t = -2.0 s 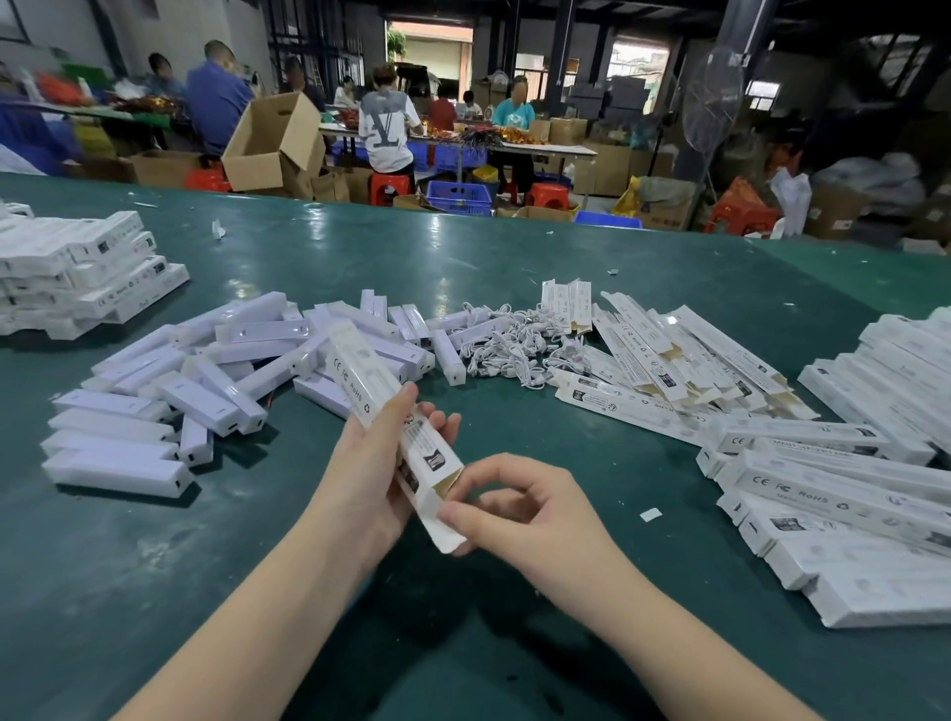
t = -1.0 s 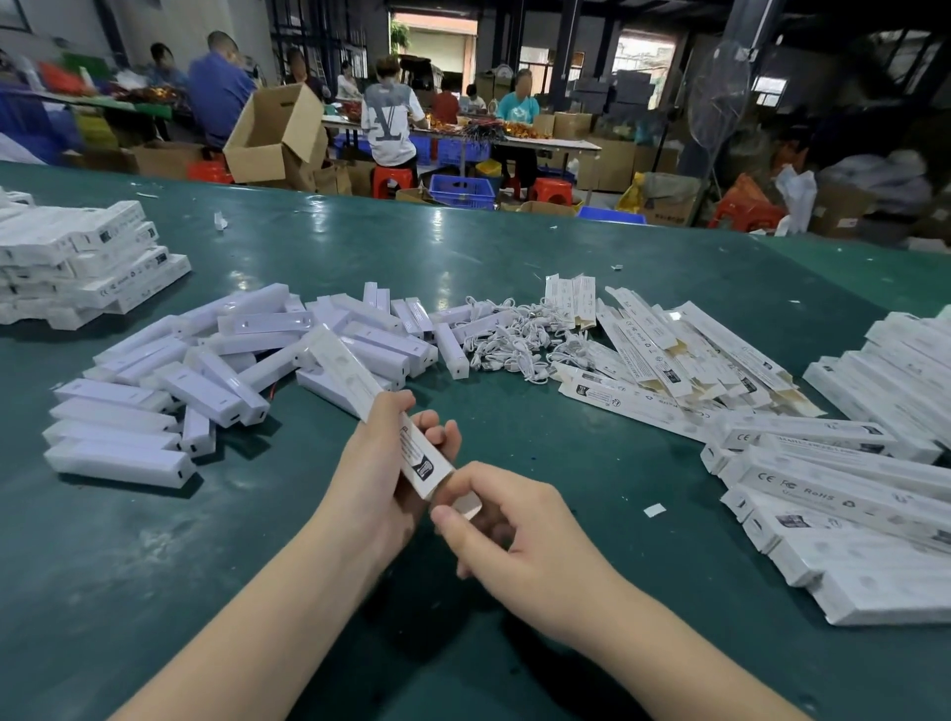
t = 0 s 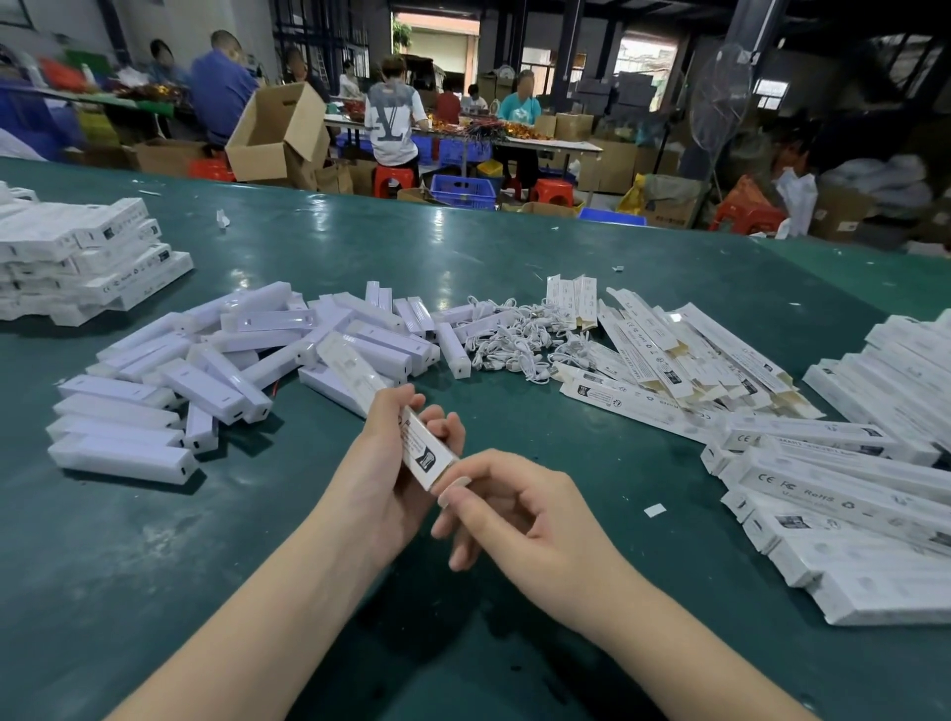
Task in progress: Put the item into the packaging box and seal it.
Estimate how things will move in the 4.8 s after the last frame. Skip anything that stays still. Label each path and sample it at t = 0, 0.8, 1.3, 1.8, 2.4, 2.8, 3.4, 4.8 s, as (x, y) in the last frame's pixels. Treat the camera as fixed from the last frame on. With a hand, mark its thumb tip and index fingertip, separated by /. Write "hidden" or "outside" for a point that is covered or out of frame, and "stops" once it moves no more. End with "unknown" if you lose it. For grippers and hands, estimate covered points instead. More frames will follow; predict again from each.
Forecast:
white printed packaging box: (386, 412) (396, 412) (422, 413) (480, 436) (471, 459) (471, 459) (469, 440) (495, 438)
white LED light bar: hidden hidden hidden (361, 375) (360, 378) (388, 377) (638, 390) (655, 391)
left hand: (422, 381)/(424, 400) (426, 380)/(434, 394) (463, 393)/(453, 399) (436, 386)/(451, 436) (378, 420)/(354, 386) (386, 397)/(381, 404) (450, 448)/(460, 414) (499, 463)/(477, 434)
right hand: (449, 490)/(440, 498) (459, 495)/(454, 442) (444, 513)/(496, 434) (477, 485)/(465, 438) (542, 444)/(557, 388) (529, 450)/(530, 390) (607, 375)/(588, 407) (635, 362)/(624, 372)

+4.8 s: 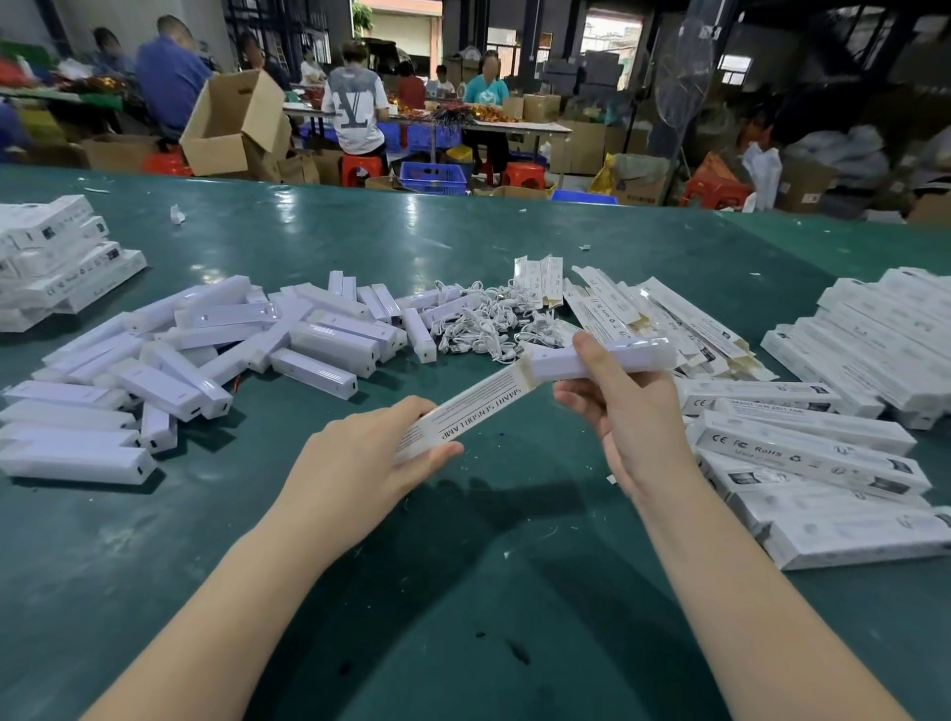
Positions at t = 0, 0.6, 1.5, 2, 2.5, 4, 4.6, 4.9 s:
white printed packaging box: (453, 416) (464, 423) (472, 412) (421, 357) (408, 348) (369, 411) stops
coiled white cable: hidden hidden hidden hidden (501, 345) (430, 431) (444, 431) (445, 430)
left hand: (457, 440)/(439, 415) (467, 448)/(453, 420) (466, 444)/(456, 420) (422, 394)/(414, 393) (407, 385)/(398, 382) (436, 412)/(430, 420) (437, 426)/(410, 427) (447, 420)/(424, 427)
right hand: (583, 334)/(576, 345) (562, 347)/(618, 330) (565, 360)/(537, 352) (533, 393)/(518, 361) (513, 362)/(499, 332) (447, 436)/(421, 407) (432, 455)/(434, 402) (444, 440)/(431, 415)

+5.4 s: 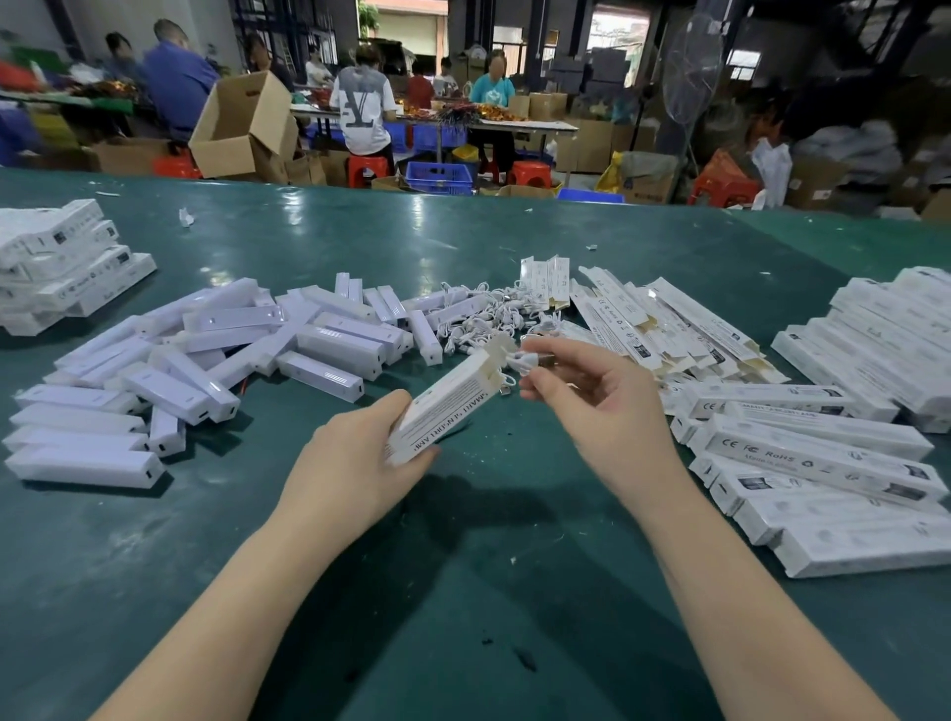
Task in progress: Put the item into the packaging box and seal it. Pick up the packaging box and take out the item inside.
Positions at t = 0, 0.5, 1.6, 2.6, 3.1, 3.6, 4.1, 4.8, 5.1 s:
white printed packaging box: (443, 404) (454, 419) (445, 405) (460, 418) (458, 419) (472, 396) (496, 414) (846, 468) (798, 480)
left hand: (430, 438)/(398, 432) (429, 450)/(404, 441) (435, 441)/(416, 435) (452, 444)/(425, 439) (444, 449)/(425, 447) (454, 427)/(425, 385) (478, 443)/(458, 364) (478, 449)/(497, 421) (464, 451)/(489, 451)
right hand: (531, 373)/(520, 344) (503, 389)/(515, 365) (494, 396)/(465, 353) (504, 377)/(492, 348) (504, 385)/(488, 347) (542, 350)/(542, 323) (522, 391)/(522, 303) (740, 446)/(695, 406) (613, 393)/(581, 352)

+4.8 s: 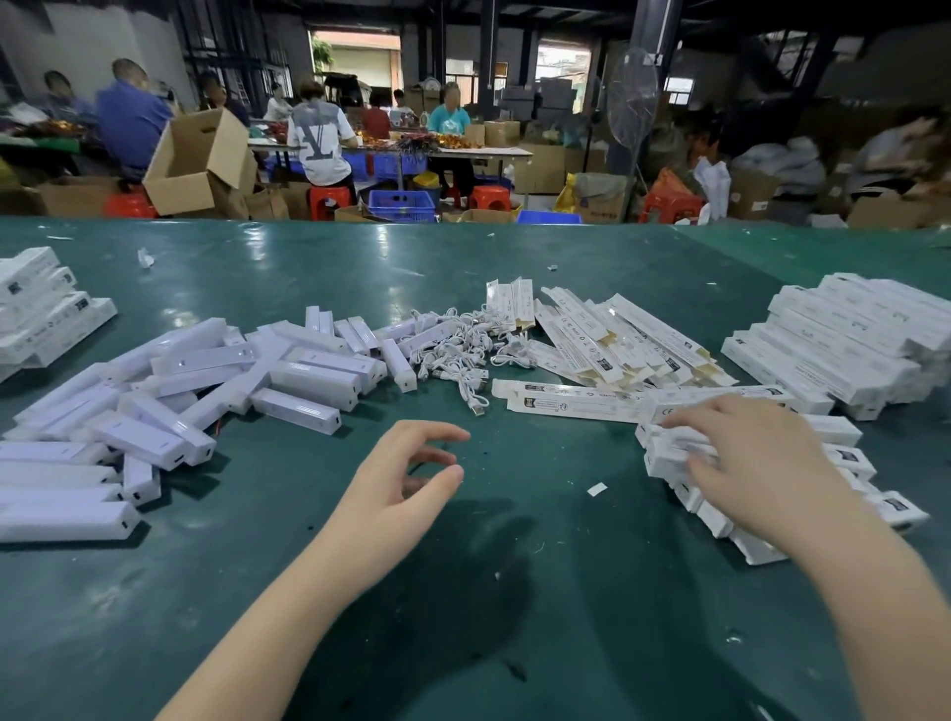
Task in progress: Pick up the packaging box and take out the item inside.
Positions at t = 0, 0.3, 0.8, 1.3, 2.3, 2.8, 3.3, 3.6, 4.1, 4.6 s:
white printed packaging box: (773, 458) (740, 470) stops
white printed packaging box: (580, 401) (569, 400) (545, 355) (426, 409) (317, 424) (323, 407) (324, 409) (323, 413) (331, 410) (333, 413)
left hand: (456, 469)/(472, 441) (443, 472)/(467, 471) (430, 467)/(452, 461) (448, 460)/(449, 428) (357, 394)/(367, 419) (360, 384)/(381, 415) (361, 385)/(384, 412) (349, 386)/(381, 410) (348, 380)/(379, 406) (344, 379)/(380, 409)
right hand: (695, 446)/(653, 413) (580, 406)/(548, 369) (534, 343)/(528, 344) (420, 415)/(429, 381) (388, 505)/(390, 484) (385, 488)/(390, 486) (386, 481)/(382, 508) (392, 476)/(383, 467) (389, 472)/(395, 441) (390, 475)/(398, 437)

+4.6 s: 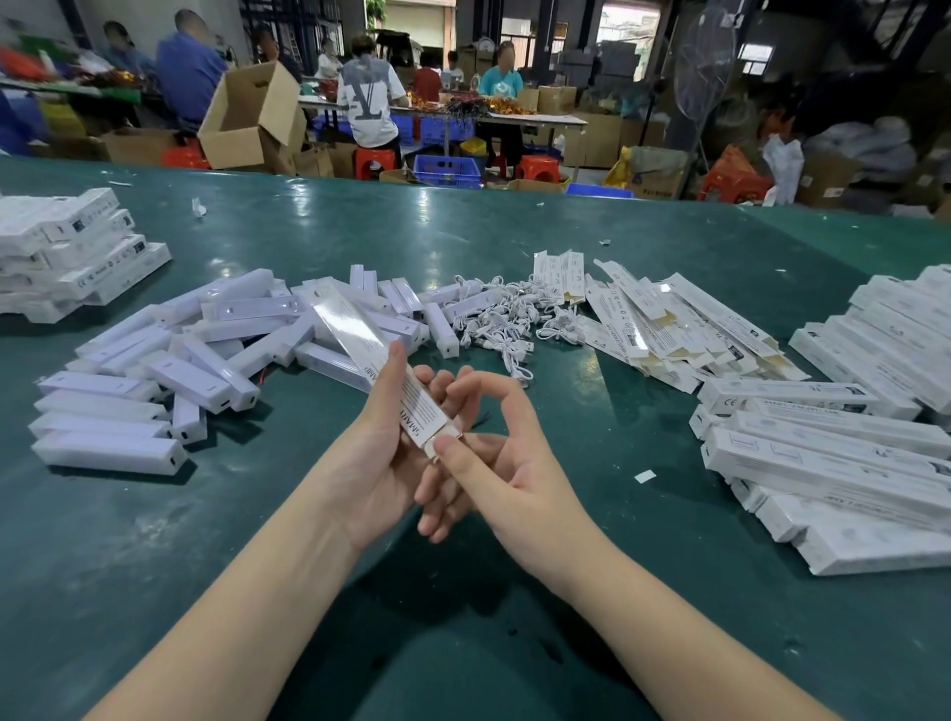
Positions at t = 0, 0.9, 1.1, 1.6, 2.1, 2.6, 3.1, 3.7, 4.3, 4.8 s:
white printed packaging box: (383, 370) (364, 365) (250, 369) (228, 363) (388, 329) (480, 400) (472, 407) (487, 403) (371, 354) (385, 373)
white LED light bar: (331, 366) (331, 366) (331, 366) (350, 367) (550, 361) (671, 347) (635, 363) (566, 362) hidden hidden
coiled white cable: (516, 361) (516, 361) (516, 361) (516, 361) hidden hidden hidden hidden (518, 368) (477, 383)
left hand: (396, 336)/(429, 372) (415, 366)/(413, 380) (302, 355)/(306, 367) (241, 354)/(285, 366) (408, 369)/(382, 374) (430, 437)/(405, 431) (448, 431)/(422, 435) (476, 434)/(439, 437) (446, 369)/(421, 385) (449, 380)/(439, 376)
right hand: (437, 440)/(448, 402) (432, 438)/(471, 375) (415, 422)/(409, 384) (384, 389)/(379, 383) (582, 356)/(557, 375) (606, 359)/(626, 330) (559, 403)/(629, 315) (571, 384)/(544, 374) (511, 388)/(519, 372) (505, 382)/(505, 379)

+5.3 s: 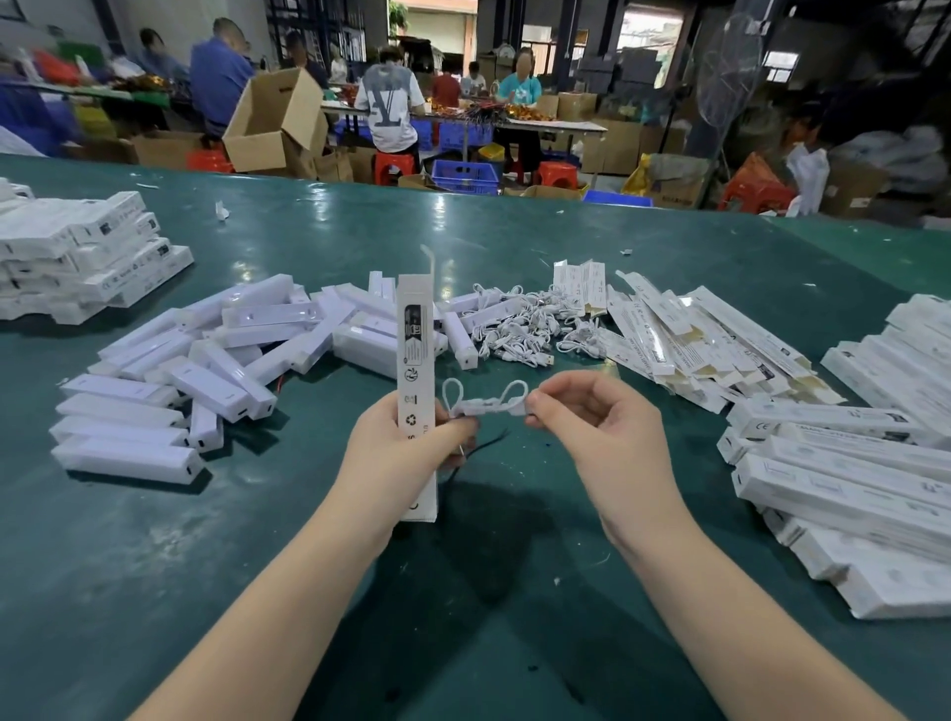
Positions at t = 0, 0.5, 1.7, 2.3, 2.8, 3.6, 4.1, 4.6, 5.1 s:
white printed packaging box: (418, 395) (405, 388) (458, 432) (448, 402) (499, 417) (503, 426) (504, 432) (500, 418) (505, 420)
coiled white cable: (487, 401) (493, 384) (527, 490) (576, 401) (595, 375) (584, 394) (576, 406) (567, 385) (575, 394)
left hand: (472, 420)/(452, 424) (467, 388)/(463, 393) (516, 492)/(491, 481) (493, 445)/(458, 445) (458, 453)/(442, 437) (456, 458)/(432, 456) (459, 462)/(433, 463) (455, 454)/(436, 444) (455, 457)/(439, 449)
right hand: (526, 400)/(536, 392) (522, 410)/(534, 407) (525, 522)/(488, 455) (574, 415)/(574, 387) (574, 384)/(599, 364) (569, 406)/(582, 385) (563, 417)/(574, 408) (576, 395)/(564, 380) (585, 396)/(581, 375)

